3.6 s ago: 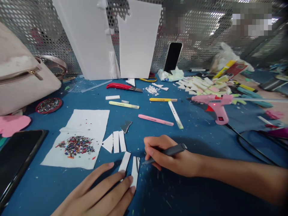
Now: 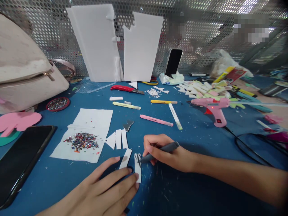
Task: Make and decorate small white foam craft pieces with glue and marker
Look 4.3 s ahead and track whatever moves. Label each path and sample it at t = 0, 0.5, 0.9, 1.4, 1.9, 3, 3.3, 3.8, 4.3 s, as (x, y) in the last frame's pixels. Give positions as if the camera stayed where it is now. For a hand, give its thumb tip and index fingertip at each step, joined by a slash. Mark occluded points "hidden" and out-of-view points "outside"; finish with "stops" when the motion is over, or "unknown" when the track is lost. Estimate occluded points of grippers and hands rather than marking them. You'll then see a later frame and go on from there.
right hand: (144, 149)/(148, 155) (144, 149)/(147, 156) (145, 149)/(147, 156) (146, 150)/(148, 160) (146, 150)/(149, 161) (144, 154)/(145, 160) (144, 153)/(145, 161) stops

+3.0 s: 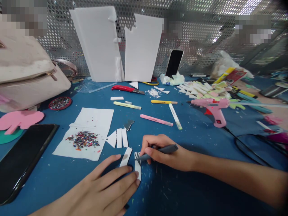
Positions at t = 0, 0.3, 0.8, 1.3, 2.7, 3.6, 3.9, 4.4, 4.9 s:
dark gray marker: (157, 153) (156, 153) (156, 152) (159, 153) (156, 150) (157, 151) (157, 149) (157, 148) (157, 146)
right hand: (145, 153)/(145, 158) (144, 152)/(145, 159) (145, 150)/(145, 159) (146, 149)/(146, 161) (144, 146)/(142, 151) (144, 148)/(144, 154) (144, 144)/(144, 152) (145, 142)/(145, 151) (145, 143)/(139, 142)

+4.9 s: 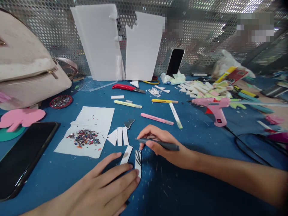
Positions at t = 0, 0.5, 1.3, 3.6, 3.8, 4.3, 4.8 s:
dark gray marker: (158, 144) (163, 151) (168, 153) (164, 149) (163, 153) (161, 155) (161, 156)
white foam strip with black stripes: (138, 164) (137, 176) (137, 171) (140, 167) (139, 169) stops
left hand: (135, 199)/(144, 181) (132, 203)/(140, 192) (129, 197)/(139, 181) (125, 195)/(136, 184) (130, 203)/(137, 184) stops
right hand: (146, 141)/(140, 140) (148, 148)/(142, 151) (145, 151)/(156, 157) (144, 148)/(158, 152) (141, 150)/(155, 154) stops

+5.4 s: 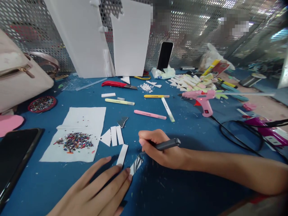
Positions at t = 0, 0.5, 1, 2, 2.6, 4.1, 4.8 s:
left hand: (128, 203)/(135, 182) (127, 200)/(130, 185) (132, 207)/(138, 197) unknown
right hand: (140, 144)/(154, 149) (140, 153)/(156, 153) (137, 149)/(149, 152) (138, 145)/(151, 145) (139, 146)/(152, 146) (140, 150)/(154, 150) (140, 156)/(155, 156)

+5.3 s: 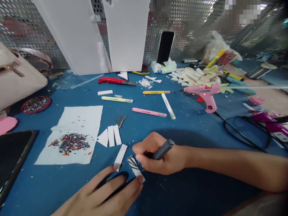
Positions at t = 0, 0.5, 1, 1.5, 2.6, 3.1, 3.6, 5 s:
dark gray marker: (158, 154) (160, 159) (160, 158) (160, 158) (163, 151) (168, 142) (178, 160) (163, 144)
white foam strip with black stripes: (136, 169) (136, 169) (136, 170) (136, 169) (135, 169) (137, 172) (137, 173) (135, 160)
left hand: (132, 201)/(142, 189) (131, 207)/(142, 192) (131, 210)/(141, 192) (131, 209)/(142, 192) (132, 210)/(144, 190) (119, 175)/(131, 158) (129, 165)/(138, 146) (133, 188)/(138, 161)
right hand: (138, 162)/(153, 159) (140, 170)/(154, 167) (140, 169)/(154, 166) (140, 171)/(154, 166) (141, 162)/(156, 162) (146, 136)/(155, 149) (153, 156)/(163, 167) (141, 141)/(155, 144)

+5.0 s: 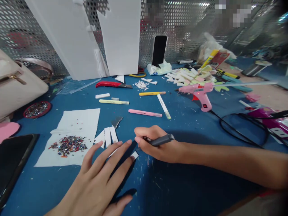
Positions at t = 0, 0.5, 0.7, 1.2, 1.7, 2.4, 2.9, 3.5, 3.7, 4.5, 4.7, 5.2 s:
white foam strip with black stripes: (131, 160) (132, 159) (132, 159) (132, 158) (131, 158) (129, 163) (138, 167) stops
left hand: (128, 187)/(134, 161) (129, 184)/(134, 160) (129, 183)/(134, 159) (133, 186)/(134, 160) (136, 190)/(134, 160) (122, 176)/(124, 158) (128, 191)/(133, 171) (139, 196)/(137, 159) (137, 193)/(136, 161) (135, 189)/(135, 162) stops
right hand: (135, 140)/(149, 143) (135, 141)/(149, 142) (135, 141)/(149, 142) (135, 141)/(150, 142) (135, 142)/(151, 143) (138, 149)/(151, 148) (135, 147)/(150, 146) (135, 143)/(148, 146) (135, 145)/(150, 145) (135, 147)/(150, 147) (136, 147)/(150, 149) (137, 150)/(150, 150)

